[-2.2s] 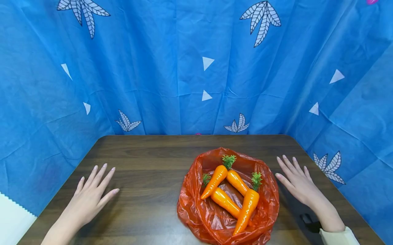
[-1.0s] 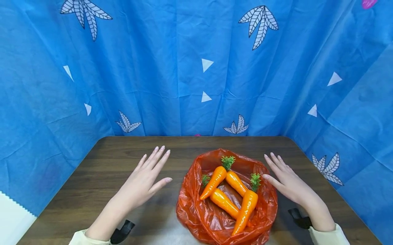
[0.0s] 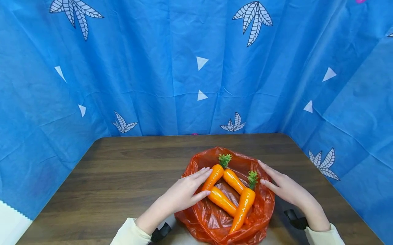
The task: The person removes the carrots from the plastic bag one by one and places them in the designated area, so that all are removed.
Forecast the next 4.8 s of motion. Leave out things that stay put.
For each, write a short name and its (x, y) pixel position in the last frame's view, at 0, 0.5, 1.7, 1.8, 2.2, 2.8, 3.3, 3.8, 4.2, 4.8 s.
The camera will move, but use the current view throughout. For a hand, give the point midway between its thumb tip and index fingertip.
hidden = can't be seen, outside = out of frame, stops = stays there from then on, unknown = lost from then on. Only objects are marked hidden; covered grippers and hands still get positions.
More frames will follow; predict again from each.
orange toy carrot: (212, 179) (212, 179) (209, 175) (209, 174) (204, 171) (187, 160) (163, 159) (157, 163) (156, 167) (158, 169)
left hand: (211, 183) (211, 185) (203, 182) (202, 181) (196, 173) (175, 162) (150, 163) (144, 167) (142, 169) (145, 175)

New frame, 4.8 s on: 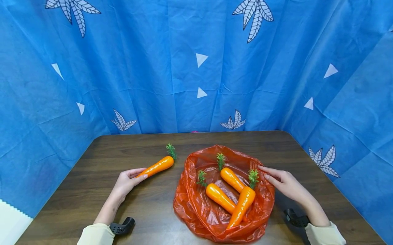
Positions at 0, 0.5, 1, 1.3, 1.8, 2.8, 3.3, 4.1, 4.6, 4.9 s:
left hand: (145, 173) (146, 176) (147, 177) (147, 176) (145, 175) (222, 181) (241, 208) (239, 210) (235, 207) (234, 207)

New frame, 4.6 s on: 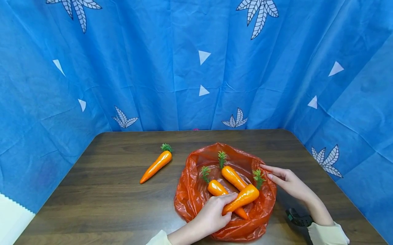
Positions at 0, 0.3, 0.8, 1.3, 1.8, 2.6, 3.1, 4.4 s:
orange toy carrot: (241, 199) (241, 200) (239, 198) (238, 198) (238, 198) (235, 193) (228, 179) (187, 151)
left hand: (236, 206) (235, 206) (233, 205) (232, 204) (232, 204) (228, 197) (221, 185) (180, 158)

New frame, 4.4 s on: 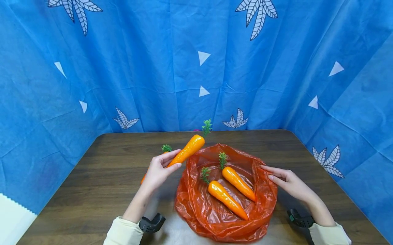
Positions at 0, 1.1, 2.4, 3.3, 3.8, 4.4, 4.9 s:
orange toy carrot: (187, 152) (146, 153) (145, 161) (145, 162) (145, 162) stops
left hand: (180, 158) (138, 160) (137, 168) (138, 169) (137, 169) stops

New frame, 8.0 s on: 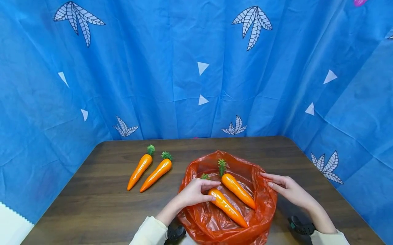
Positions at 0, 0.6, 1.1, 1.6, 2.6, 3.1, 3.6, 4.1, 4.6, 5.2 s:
orange toy carrot: (227, 207) (225, 207) (229, 206) (230, 205) (230, 198) (227, 189) (221, 174) (211, 165) (184, 147) (146, 137)
left hand: (218, 192) (217, 196) (218, 198) (218, 198) (216, 197) (216, 192) (212, 181) (203, 174) (180, 158) (144, 151)

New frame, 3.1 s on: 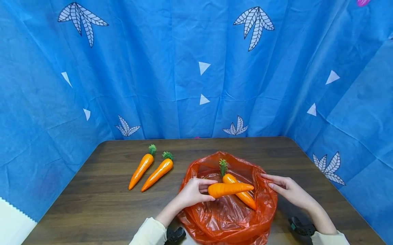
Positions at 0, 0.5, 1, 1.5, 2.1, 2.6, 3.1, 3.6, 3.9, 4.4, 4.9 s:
orange toy carrot: (228, 189) (222, 174) (212, 165) (185, 146) (148, 136) (129, 148) (126, 160) (130, 166) stops
left hand: (217, 192) (213, 181) (204, 174) (181, 158) (145, 150) (123, 161) (119, 172) (119, 176) (119, 175) (119, 174) (120, 171)

